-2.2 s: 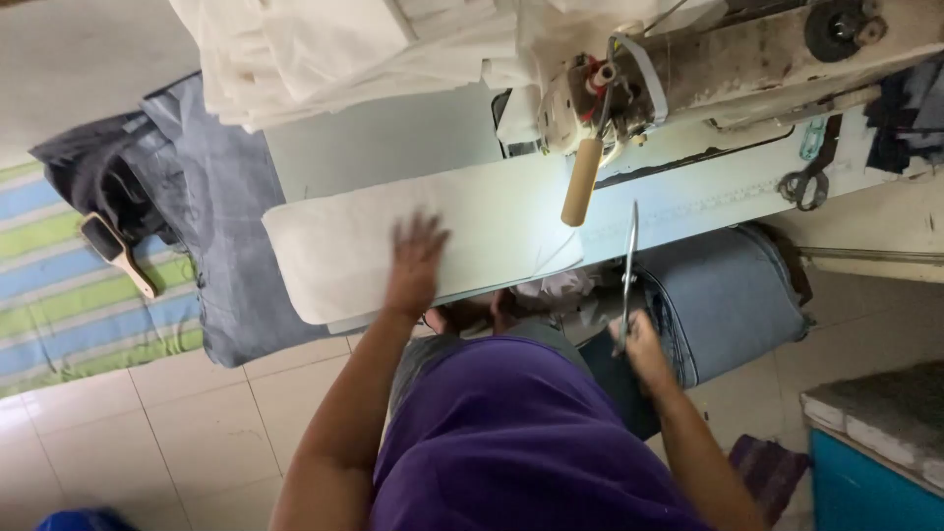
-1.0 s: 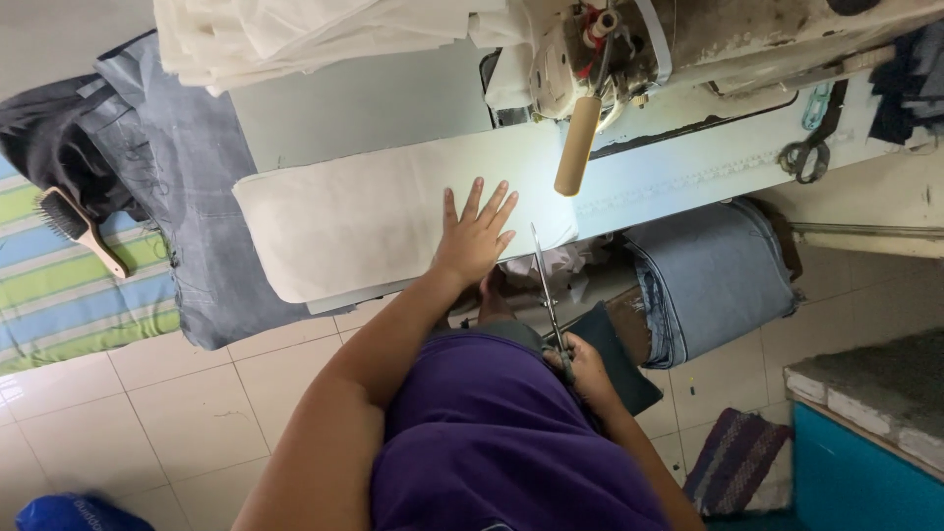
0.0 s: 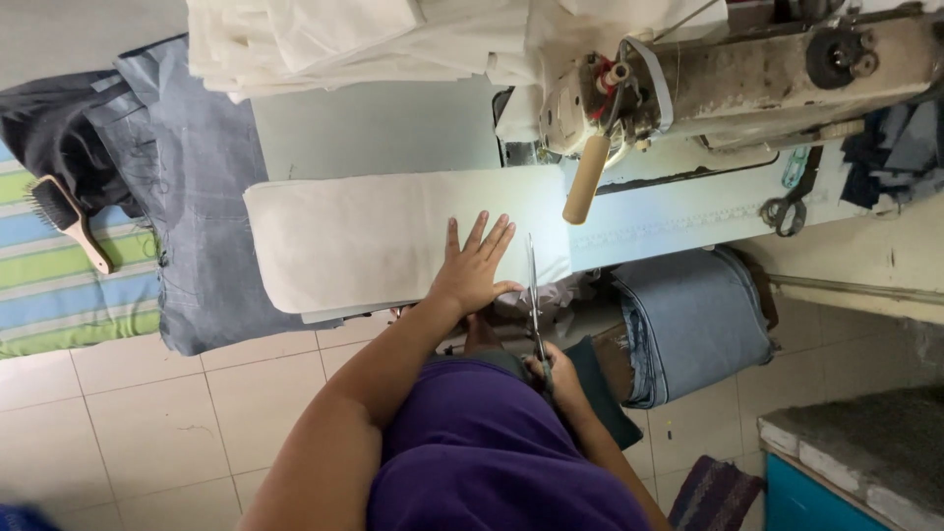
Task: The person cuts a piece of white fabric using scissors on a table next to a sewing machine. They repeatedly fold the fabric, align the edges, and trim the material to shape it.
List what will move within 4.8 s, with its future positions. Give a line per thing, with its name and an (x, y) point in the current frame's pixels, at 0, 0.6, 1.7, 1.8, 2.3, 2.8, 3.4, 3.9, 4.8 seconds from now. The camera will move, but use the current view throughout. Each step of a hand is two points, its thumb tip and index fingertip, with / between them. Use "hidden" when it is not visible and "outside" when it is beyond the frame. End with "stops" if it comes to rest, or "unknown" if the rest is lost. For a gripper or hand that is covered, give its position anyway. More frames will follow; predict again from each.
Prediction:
large metal scissors with grey handles: (535, 314) (536, 302) (536, 297) (536, 298) (535, 293) (600, 296) (489, 292) (566, 281) (530, 267)
layered white fabric piece: (406, 239) (407, 244) (408, 261) (408, 263) (408, 262) (386, 202) (432, 178) (419, 204) (420, 201)
left hand: (526, 288)/(514, 228) (516, 263)/(508, 220) (523, 274)/(519, 229) (523, 277)/(519, 232) (517, 291)/(518, 242) (517, 260)/(495, 209) (356, 177)/(394, 155) (321, 261)/(306, 236) (387, 232)/(376, 196)
right hand: (520, 354)/(532, 362) (520, 339)/(532, 347) (521, 329)/(530, 342) (519, 326)/(531, 342) (517, 323)/(531, 338) (566, 326)/(572, 339) (474, 311)/(485, 306) (548, 321)/(569, 337) (515, 301)/(537, 311)

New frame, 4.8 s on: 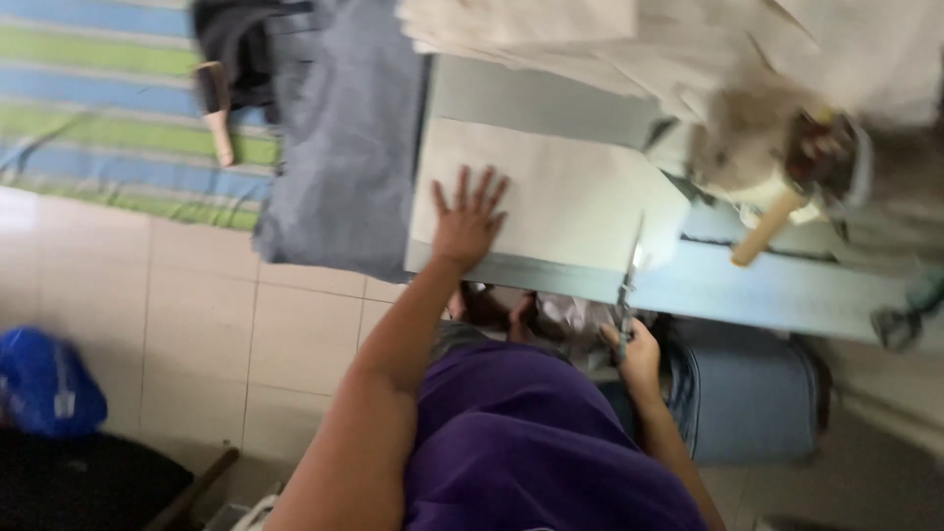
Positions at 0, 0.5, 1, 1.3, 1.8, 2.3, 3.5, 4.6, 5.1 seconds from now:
large metal scissors with grey handles: (625, 292) (628, 308) (630, 308) (625, 337) (607, 328) stops
layered white fabric piece: (549, 196) (546, 197) (549, 201) (538, 198) (536, 200) (538, 202) (529, 224) (527, 230) (522, 242)
left hand: (505, 215)/(508, 179) (504, 213)/(506, 177) (561, 227)/(588, 203) (606, 259)/(623, 229) (610, 263)/(619, 225) (613, 270)/(619, 224) (605, 233)/(614, 213) (611, 252)/(617, 212) (609, 270)/(612, 227)
right hand: (599, 319)/(616, 335) (600, 337)/(614, 352) (601, 342)/(615, 349) (597, 375)/(613, 380) (585, 366)/(598, 377) (579, 368)/(593, 379) (574, 356)/(589, 367) stops

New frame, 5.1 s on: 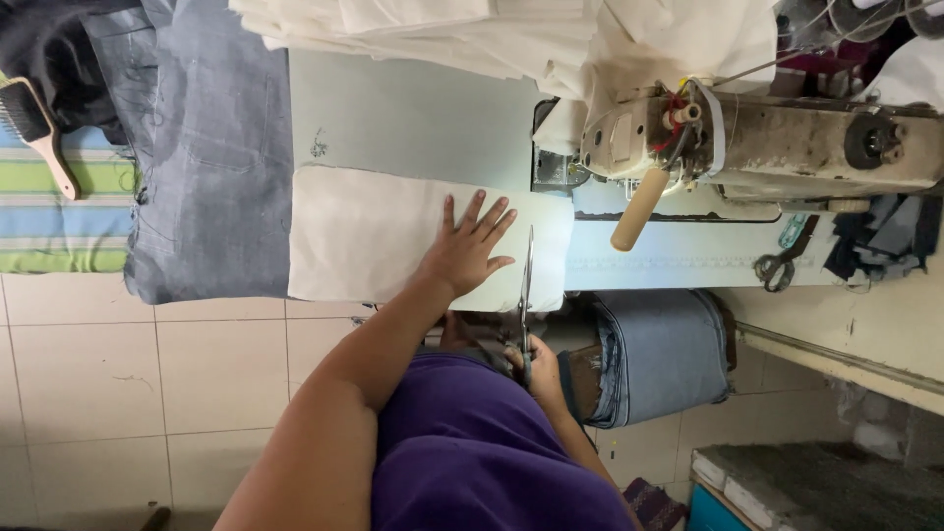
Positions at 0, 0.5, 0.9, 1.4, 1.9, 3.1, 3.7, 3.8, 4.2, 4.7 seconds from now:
large metal scissors with grey handles: (525, 310) (527, 311) (526, 308) (524, 304) (603, 267) (648, 234) stops
layered white fabric piece: (425, 242) (419, 249) (415, 254) (412, 248) (409, 176) outside stops
white fabric panel: hidden hidden hidden hidden hidden hidden (552, 24) (514, 89) (419, 210) (384, 239)
right hand: (501, 347)/(515, 355) (502, 346)/(515, 356) (499, 342)/(512, 353) (497, 340)/(509, 350) (568, 295)/(588, 305) (588, 232)/(607, 217) (589, 230)/(606, 213) (590, 231)/(608, 214) (515, 224)/(514, 201) (474, 231)/(483, 213)

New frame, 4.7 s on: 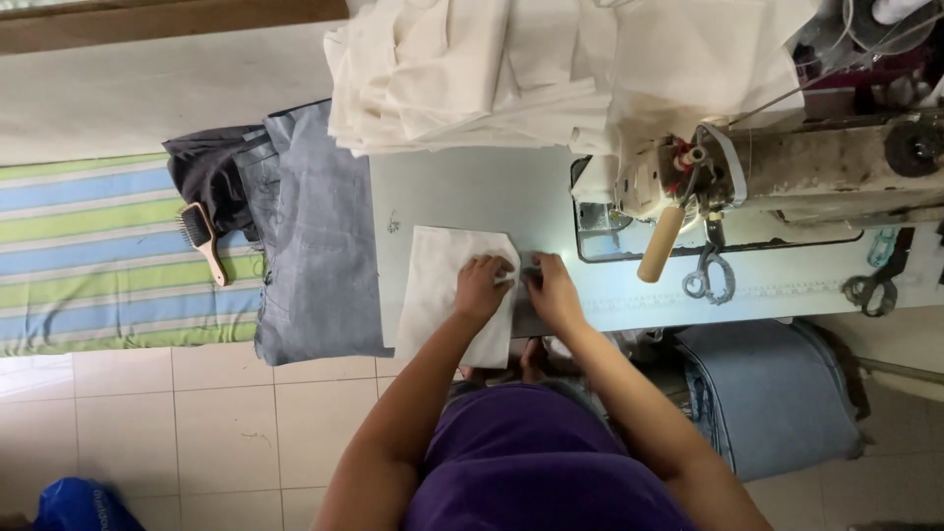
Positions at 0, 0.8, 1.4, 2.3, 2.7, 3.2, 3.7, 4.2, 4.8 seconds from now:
white fabric panel: (454, 295) (462, 295) (487, 283) (501, 287) (522, 290) stops
white fabric panel with slanted corner: hidden hidden hidden hidden hidden (643, 73) (650, 64) (576, 95) (458, 146)
left hand: (511, 284)/(508, 269) (504, 259)/(504, 253) (474, 240)/(476, 241) (457, 288)/(453, 256) (602, 113)/(614, 96) (613, 16)/(610, 12) outside (558, 183)/(565, 174) (379, 132)/(376, 112)
right hand: (527, 278)/(534, 262) (517, 258)/(517, 270) (543, 253)/(536, 257) (588, 276)/(592, 249) (654, 260)/(668, 242) (651, 265)/(665, 246) (649, 262)/(662, 245) (608, 275)/(603, 259) (539, 155)/(526, 136)

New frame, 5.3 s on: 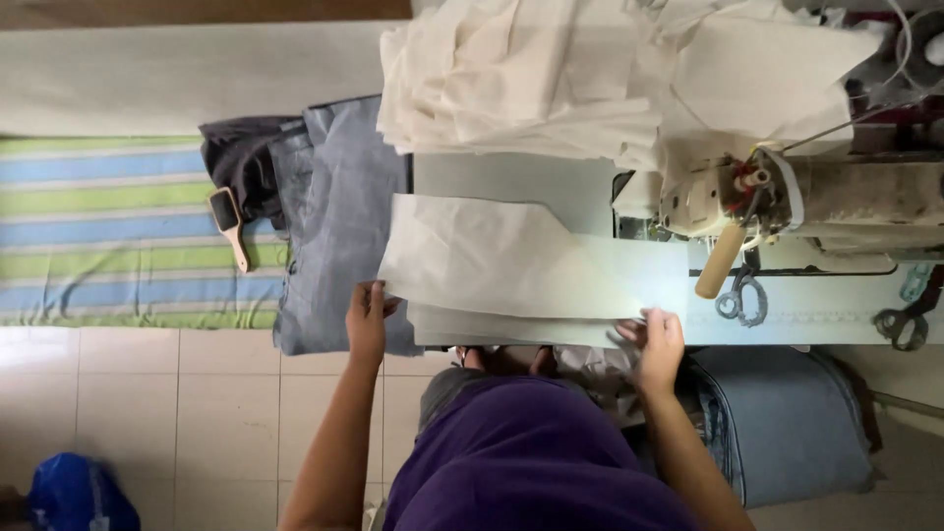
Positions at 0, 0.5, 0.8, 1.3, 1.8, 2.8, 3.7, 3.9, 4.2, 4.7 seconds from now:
white fabric panel with slanted corner: (509, 261) (520, 263) (525, 274) (521, 277) (529, 288) (527, 285) (534, 283) (534, 283) (534, 283) (544, 295)
left hand: (375, 285)/(382, 288) (409, 300)/(404, 286) (421, 313)/(406, 290) (420, 322)/(416, 299) (475, 296)/(470, 263) (475, 295)/(469, 263) (475, 296)/(469, 262) (473, 297)/(467, 264) (472, 290)/(470, 262) (493, 293)/(493, 259)
right hand: (646, 311)/(642, 315) (668, 314)/(676, 296) (638, 316)/(687, 293) (637, 319)/(670, 300) (652, 319)/(686, 305) (629, 298)/(634, 284) (614, 268)/(610, 250) (540, 296)/(538, 280) (673, 270)/(663, 258) (640, 271)/(648, 269)

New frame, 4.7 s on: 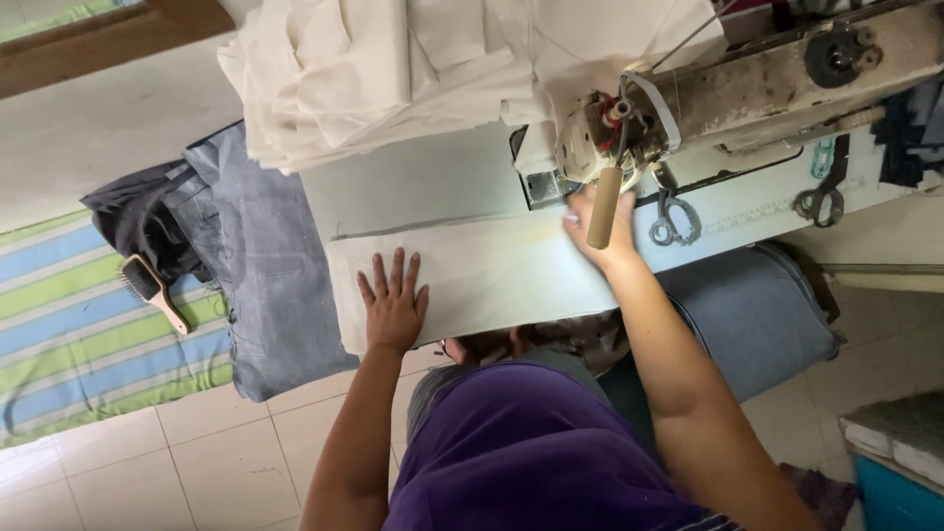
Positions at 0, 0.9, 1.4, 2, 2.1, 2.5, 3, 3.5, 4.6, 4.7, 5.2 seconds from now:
thin white fabric panel: hidden hidden hidden hidden hidden (586, 11) outside (382, 246) (420, 246) (441, 282) (444, 275)
left hand: (428, 288)/(417, 254) (423, 286)/(415, 254) (418, 294)/(415, 262) (418, 281)/(412, 250) (424, 253)/(428, 234) (533, 35)/(531, 2) outside (341, 304)/(355, 280) (353, 323)/(349, 306) (302, 339)/(304, 326) (327, 330)/(324, 332)
right hand: (569, 223)/(576, 219) (584, 203)/(603, 185) (585, 234)/(590, 226) (559, 255)/(561, 225) (570, 255)/(574, 229) (614, 290)/(604, 275) (591, 349)/(579, 334) (499, 292)/(488, 281) (494, 201)/(492, 182) (542, 215)/(542, 201) (569, 256)/(576, 236)

